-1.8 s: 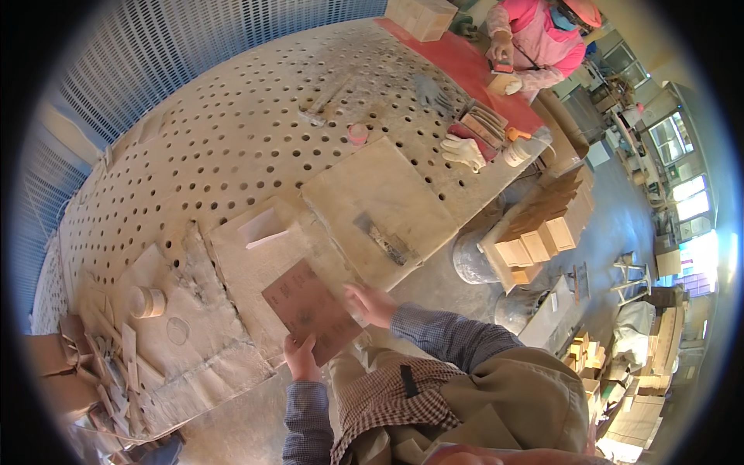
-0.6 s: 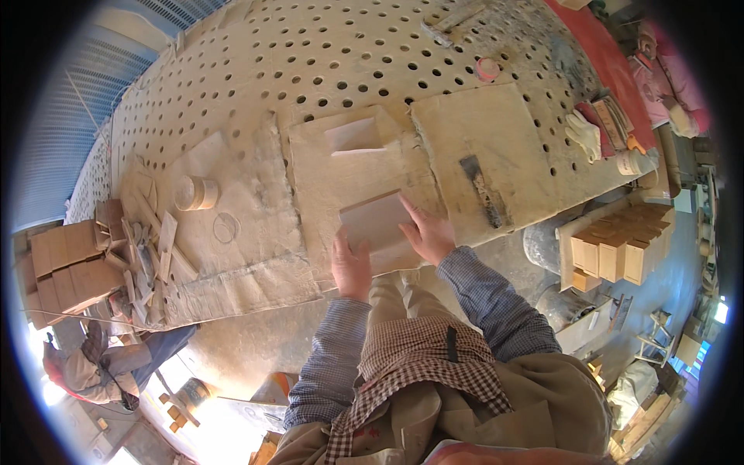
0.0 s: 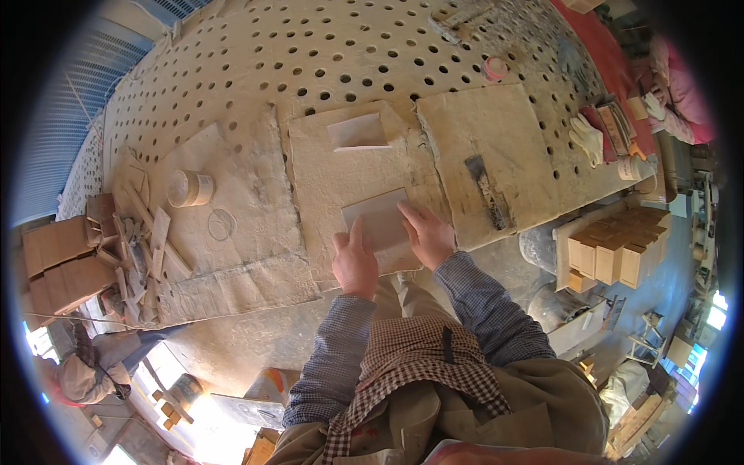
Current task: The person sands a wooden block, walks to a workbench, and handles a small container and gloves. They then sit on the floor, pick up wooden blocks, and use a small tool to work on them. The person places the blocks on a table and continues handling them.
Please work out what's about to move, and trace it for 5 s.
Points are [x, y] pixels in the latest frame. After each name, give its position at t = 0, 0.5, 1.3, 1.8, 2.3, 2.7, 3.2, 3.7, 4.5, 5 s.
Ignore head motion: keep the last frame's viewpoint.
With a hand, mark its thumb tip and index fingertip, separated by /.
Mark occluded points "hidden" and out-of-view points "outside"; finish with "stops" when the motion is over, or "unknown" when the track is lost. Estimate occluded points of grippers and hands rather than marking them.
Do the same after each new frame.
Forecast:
putty knife: [488, 192] [488, 192] [488, 192] [488, 192] [488, 192] [488, 192] [482, 188] [443, 232] [428, 233] [427, 236]
left hand: [367, 239]/[358, 219] [379, 237]/[390, 209] [393, 230]/[388, 205] [399, 237]/[388, 206] [385, 230]/[376, 204] [386, 232]/[375, 202] [398, 244]/[377, 199] [402, 241]/[378, 198] [390, 224]/[392, 198] [390, 219]/[390, 190]
right hand: [405, 222]/[399, 203] [405, 223]/[398, 205] [408, 233]/[399, 207] [403, 236]/[394, 211] [392, 276]/[394, 238] [395, 271]/[396, 237] [480, 214]/[489, 198] [451, 246]/[451, 231] [427, 244]/[433, 231] [429, 250]/[433, 237]

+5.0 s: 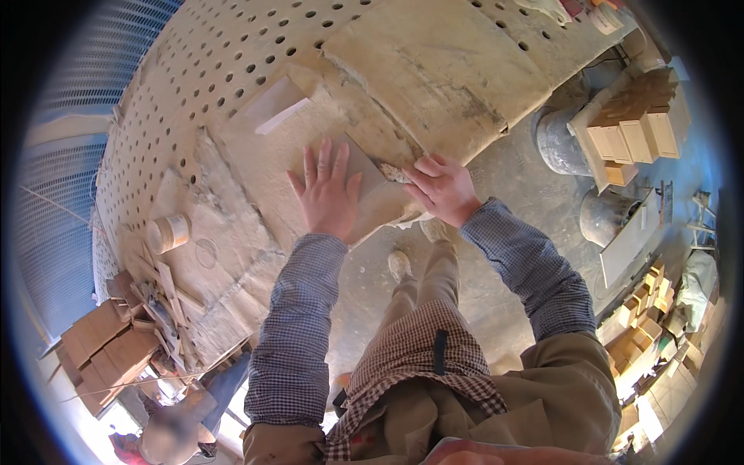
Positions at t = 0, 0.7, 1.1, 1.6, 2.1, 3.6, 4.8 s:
sandpaper sheet: [359, 184] [352, 173] [353, 172] [354, 173] hidden [359, 172] [296, 404]
putty knife: [396, 174] [394, 191] [383, 198] [375, 211] [363, 214] [441, 197] hidden
right hand: [413, 191]/[409, 173] [405, 202]/[403, 185] [396, 210]/[392, 193] [387, 222]/[383, 206] [375, 226]/[368, 212] [458, 214]/[460, 202] [191, 285]/[159, 280]

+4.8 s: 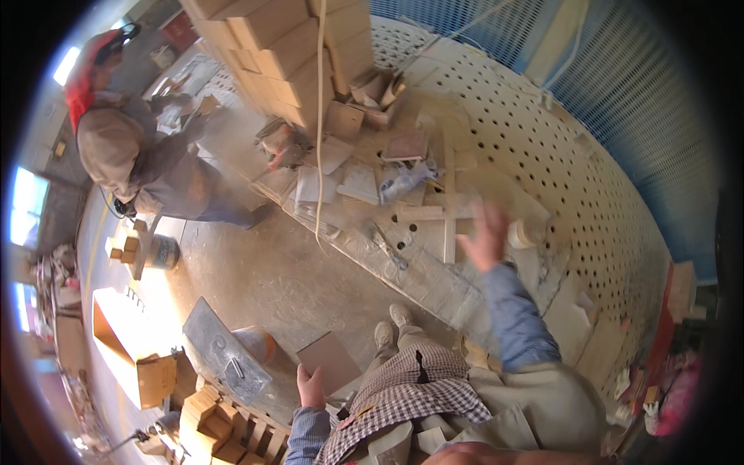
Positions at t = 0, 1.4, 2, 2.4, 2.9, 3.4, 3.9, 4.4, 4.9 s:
sandpaper sheet: [329, 364] [345, 282] [495, 426] outside outside outside outside outside outside
small beige tub: [524, 234] [457, 391] outside outside outside outside outside outside outside
left hand: [320, 366]/[315, 360] [333, 279]/[334, 266] [499, 423]/[509, 417] outside/[534, 464] outside outside outside outside outside
right hand: [462, 238]/[476, 207] [445, 391]/[485, 381] outside outside outside outside outside outside outside

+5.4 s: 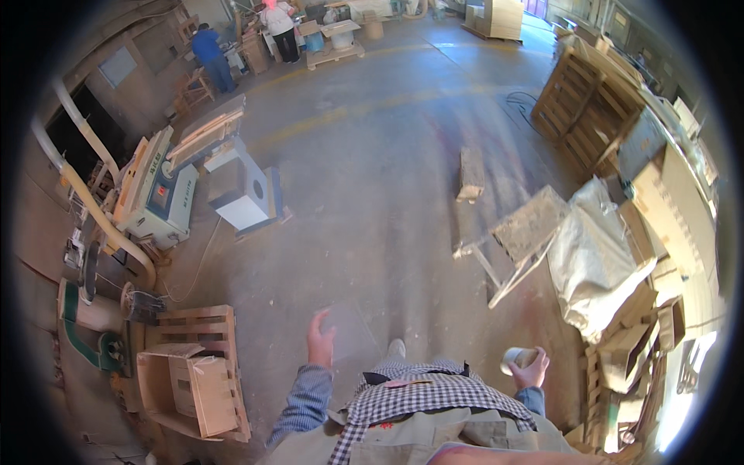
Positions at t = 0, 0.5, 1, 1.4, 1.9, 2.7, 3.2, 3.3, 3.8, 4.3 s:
sandpaper sheet: [349, 334] [368, 176] [369, 113] [427, 58] [441, 44] [474, 27] [512, 21] [515, 21] [519, 22] [537, 20]
small beige tub: [518, 360] [490, 218] [480, 133] [483, 119] [500, 79] [520, 49] [536, 46] [538, 45] [549, 43] [556, 41]
left hand: [335, 329]/[327, 311] [363, 173]/[359, 170] [365, 109]/[364, 109] [422, 55]/[422, 55] [438, 42]/[439, 43] [472, 25]/[472, 25] [511, 21]/[512, 20] [513, 20]/[514, 20] [518, 21]/[518, 21] [536, 19]/[537, 20]
right hand: [512, 366]/[538, 348] [485, 219]/[500, 205] [475, 133]/[493, 131] [478, 117]/[497, 120] [496, 77]/[510, 79] [517, 49]/[526, 50] [524, 53]/[531, 57] [526, 54]/[532, 58] [547, 42]/[554, 44] [548, 44]/[554, 48]

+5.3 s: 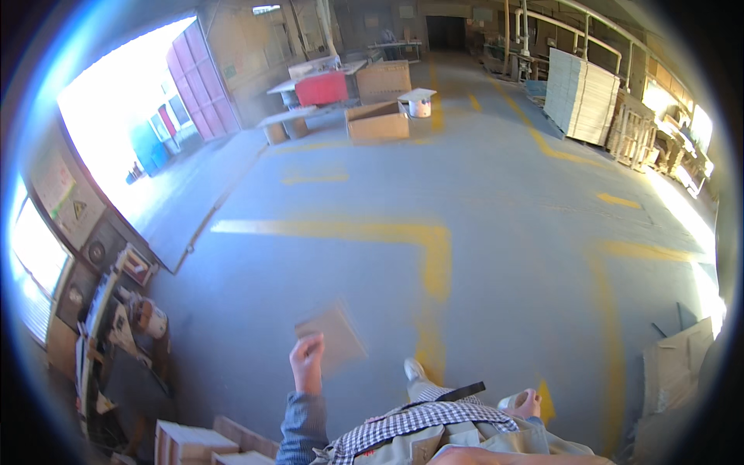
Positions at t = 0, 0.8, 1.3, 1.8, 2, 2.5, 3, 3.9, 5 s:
sandpaper sheet: [330, 338] [306, 168] [286, 152] [295, 117] [295, 110] [294, 106] [309, 85] [316, 78] [317, 78]
small beige tub: [514, 405] [420, 213] [365, 144] [354, 127] [351, 126] [337, 97] [345, 96] [332, 73] [331, 71]
left hand: [320, 342]/[320, 335] [302, 167]/[302, 165] [284, 150]/[284, 149] [292, 117]/[293, 116] [292, 110]/[293, 109] [292, 106]/[292, 105] [308, 85]/[308, 85] [315, 78]/[315, 78] [315, 79]/[316, 77]
right hand: [505, 410]/[527, 389] [411, 212]/[428, 202] [362, 144]/[371, 137] [348, 127]/[359, 122] [347, 125]/[357, 121] [334, 98]/[341, 93] [342, 95]/[349, 91] [331, 73]/[333, 70] [331, 69]/[333, 67]

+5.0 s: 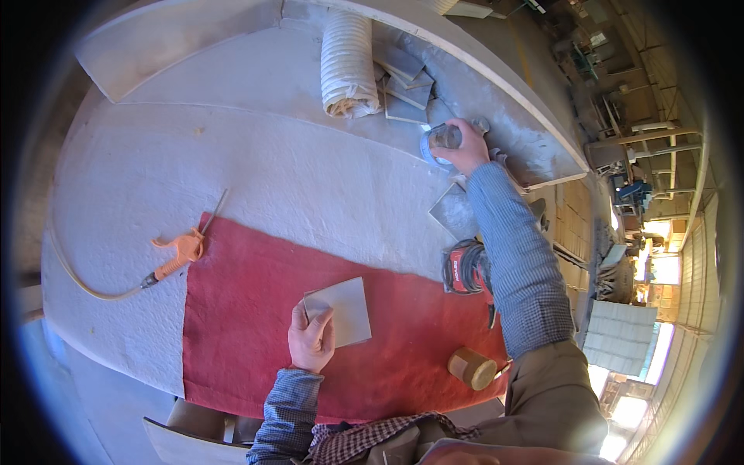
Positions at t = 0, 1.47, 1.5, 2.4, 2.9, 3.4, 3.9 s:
clear lidded jar: [442, 144] [476, 268] [474, 277] [502, 404] [500, 418] [511, 429] [514, 433]
left hand: [321, 310]/[325, 299] [344, 315]/[326, 291] [350, 311]/[326, 283] [473, 406]/[458, 374] [477, 422]/[461, 386] [491, 433]/[477, 394] [488, 438]/[475, 403]
right hand: [437, 149]/[450, 121] [495, 240]/[464, 229] [491, 247]/[459, 238] [477, 365]/[452, 363] [472, 374]/[444, 365] [482, 380]/[453, 372] [486, 383]/[458, 379]

